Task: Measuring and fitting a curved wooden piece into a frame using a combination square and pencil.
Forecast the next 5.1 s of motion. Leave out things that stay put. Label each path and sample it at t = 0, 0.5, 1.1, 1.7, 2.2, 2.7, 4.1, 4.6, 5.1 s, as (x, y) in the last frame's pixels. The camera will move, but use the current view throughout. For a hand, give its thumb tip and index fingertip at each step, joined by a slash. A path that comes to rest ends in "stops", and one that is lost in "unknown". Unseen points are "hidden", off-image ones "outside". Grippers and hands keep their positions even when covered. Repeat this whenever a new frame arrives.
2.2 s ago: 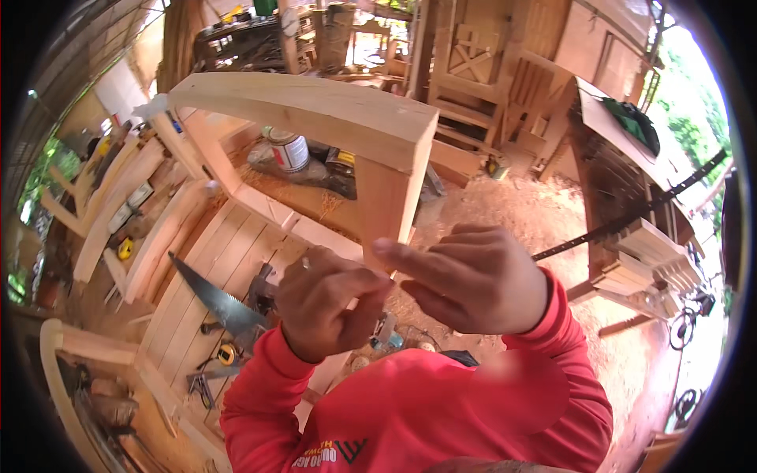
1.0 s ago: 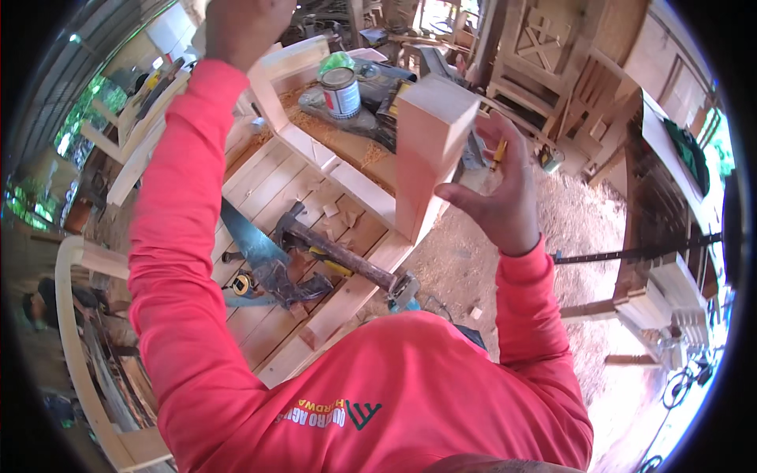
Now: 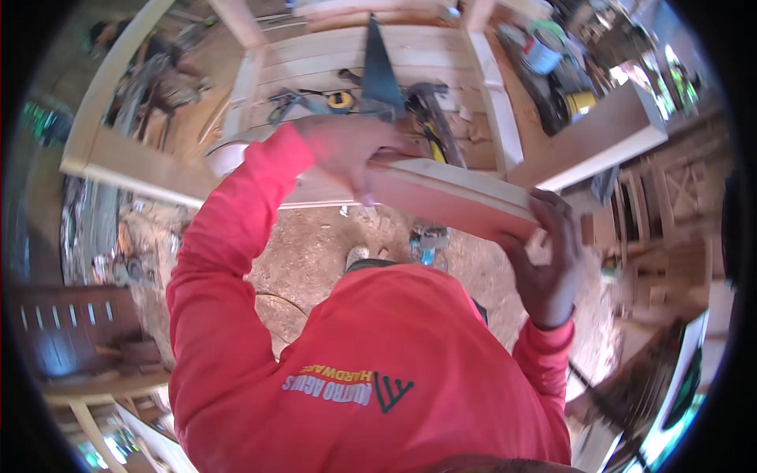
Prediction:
curved wooden piece: (373, 175) (308, 168) stops
metal combination square: (298, 104) (298, 104) (298, 104) (297, 104) (290, 95) (370, 190) (378, 189) (381, 184) (383, 181)
claw hammer with wooden handle: (438, 124) (438, 124) (438, 124) (448, 134) (458, 155) stops
left hand: (362, 202)/(420, 153) (337, 177)/(348, 160) (313, 105)/(313, 91) (272, 119)/(268, 115) (290, 97)/(277, 86) (337, 216)/(334, 208) (341, 213)/(383, 197) stops
right hand: (503, 238)/(535, 200) (406, 218)/(426, 181) (455, 223)/(476, 198) (471, 193)/(486, 181) (442, 200)/(448, 205) (355, 234)/(349, 242) (395, 228)/(402, 218) (390, 218)/(395, 209) (397, 201)/(399, 193)

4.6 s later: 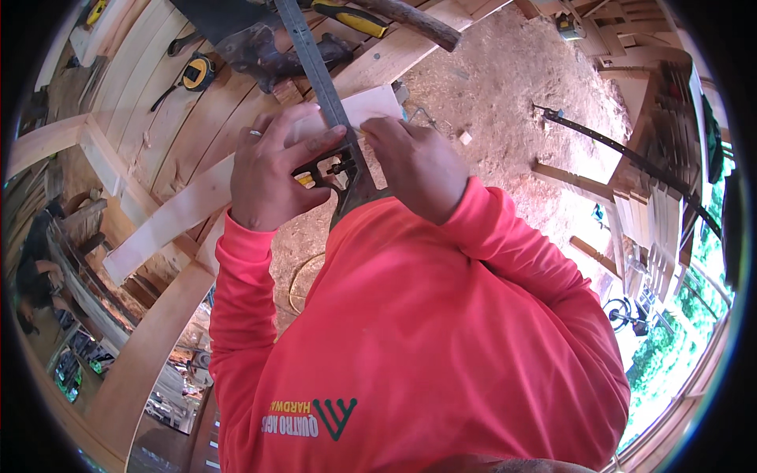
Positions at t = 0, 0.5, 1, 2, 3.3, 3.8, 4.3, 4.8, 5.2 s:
curved wooden piece: (242, 169) (238, 173) (241, 174) (239, 177) (215, 213) (249, 172) (240, 145) (252, 160) (264, 167)
metal combination square: (335, 118) (332, 113) (332, 114) (333, 110) (362, 112) (481, 61) (473, 40) (428, 58) (418, 161)
left hand: (313, 180)/(345, 127) (311, 181)/(342, 130) (310, 181)/(344, 129) (313, 181)/(343, 131) (302, 180)/(258, 104) (249, 194)/(241, 141) (244, 152)/(244, 118) (250, 179)/(248, 132) (259, 184)/(252, 140)
right hand: (374, 142)/(370, 126) (363, 116)/(357, 105) (395, 132)/(389, 123) (377, 143)/(372, 129) (451, 134)/(446, 125) (521, 122)/(519, 122) (513, 117)/(507, 103) (499, 113)/(497, 97) (495, 154)/(501, 137)

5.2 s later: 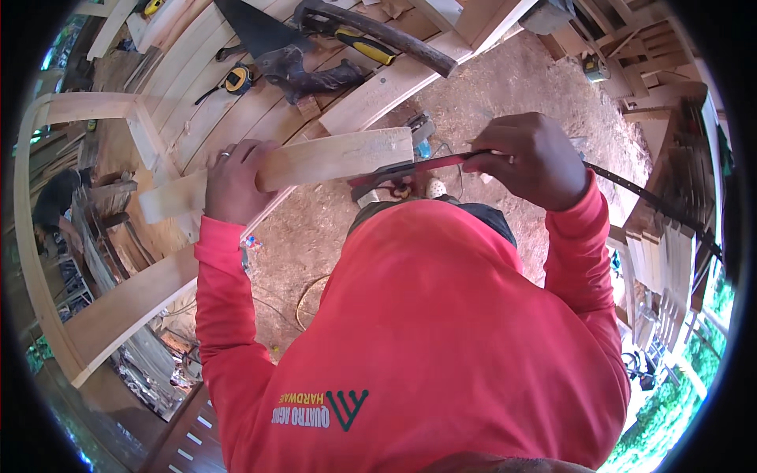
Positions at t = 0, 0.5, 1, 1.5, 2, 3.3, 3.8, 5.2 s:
curved wooden piece: (282, 166) (251, 165) (242, 180) (232, 183) (223, 214) stops
metal combination square: (408, 171) (350, 190) (314, 200) (315, 197) (336, 222) (315, 249) (344, 283) (366, 310)
left hand: (276, 180)/(275, 141) (243, 180)/(246, 142) (231, 192)/(235, 156) (306, 214)/(305, 164) (302, 236)/(311, 203) (294, 252)/(305, 241) (312, 283)/(330, 273) (308, 314)/(307, 306)
right hand: (472, 165)/(480, 150) (397, 172)/(407, 155) (333, 168)/(340, 156) (345, 174)/(358, 158) (399, 226)/(411, 216) (364, 281)/(377, 275) (329, 318)/(335, 294) (314, 324)/(317, 309)

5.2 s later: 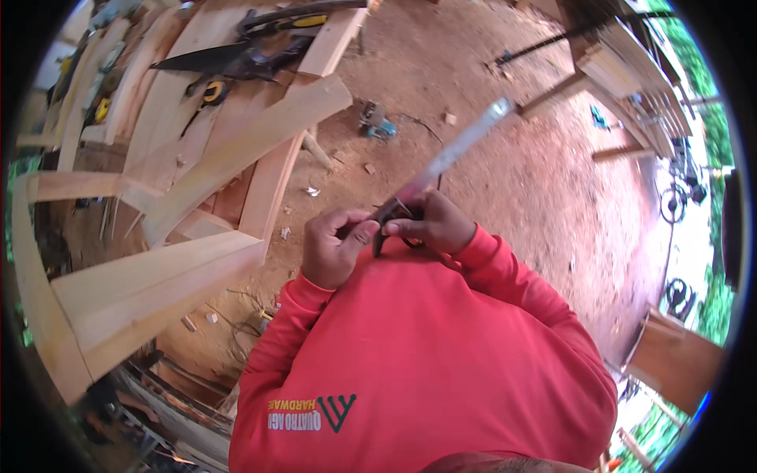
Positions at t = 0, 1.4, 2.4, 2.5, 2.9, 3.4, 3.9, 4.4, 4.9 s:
metal combination square: (426, 177) (436, 121) (442, 115) (442, 116) (442, 122) (439, 122) (421, 135) (412, 146) (414, 149)
left hand: (376, 222)/(371, 219) (405, 166)/(394, 171) (385, 153)/(385, 173) (382, 151)/(385, 172) (387, 158)/(387, 172) (389, 162)/(386, 176) (370, 176)/(369, 187) (362, 182)/(361, 193) (364, 187)/(360, 195)
right hand: (388, 230)/(382, 223) (416, 177)/(405, 167) (441, 125)/(439, 125) (441, 126)/(439, 126) (442, 133)/(438, 136) (438, 137)/(439, 142) (420, 156)/(418, 156) (409, 161)/(411, 164) (404, 166)/(402, 160)

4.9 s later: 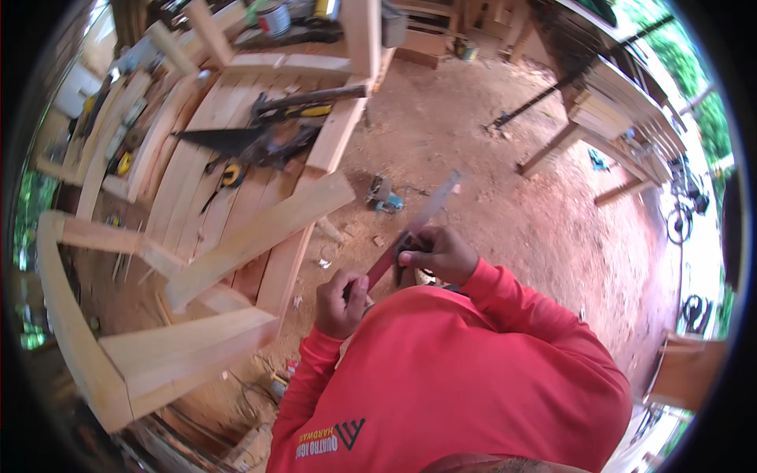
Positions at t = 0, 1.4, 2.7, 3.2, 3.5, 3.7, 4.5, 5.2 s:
curved wooden piece: (260, 234) (260, 234) (274, 247) stops
metal combination square: (408, 239) (354, 272) (333, 212) (346, 206) stops
left hand: (365, 275)/(362, 281) (360, 271)/(368, 258) (330, 225)/(300, 193) (342, 216)/(313, 185) stops
right hand: (399, 255)/(399, 248) (382, 278)/(382, 242) (352, 231)/(353, 239) (367, 229)/(365, 234) (368, 230)/(365, 234) (367, 230)/(364, 233) stops

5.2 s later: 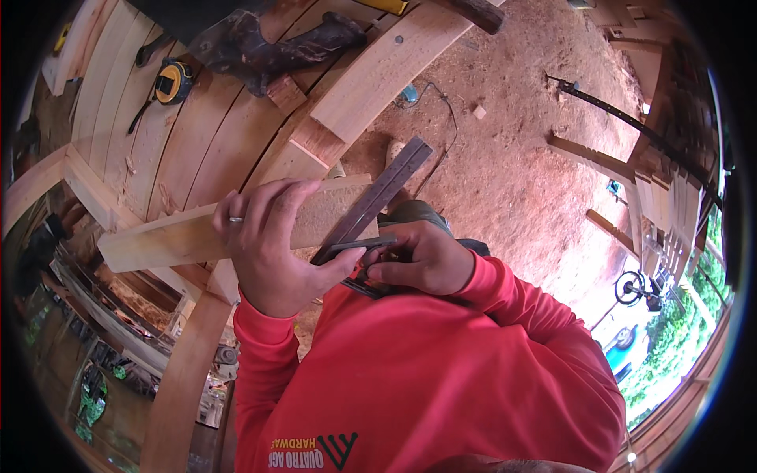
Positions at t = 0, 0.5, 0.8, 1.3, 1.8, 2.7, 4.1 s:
curved wooden piece: (237, 227) (222, 237) (209, 246) (206, 247) (207, 247) (217, 244) (230, 231)
metal combination square: (363, 218) (354, 227) (352, 234) (356, 250) (355, 255) (362, 225) (356, 224)
yellow pencil: hidden (475, 200) (381, 207) hidden hidden hidden (375, 164)
left hand: (349, 243)/(314, 180) (354, 239)/(314, 181) (356, 234)/(311, 181) (352, 227)/(316, 182) (354, 233)/(317, 182) (355, 238)/(314, 181) (359, 239)/(309, 184)
right hand: (373, 273)/(362, 263) (456, 209)/(448, 189) (392, 218)/(369, 194) (338, 223)/(323, 221) (336, 225)/(331, 216) (354, 180)/(373, 160) (392, 178)/(376, 163)

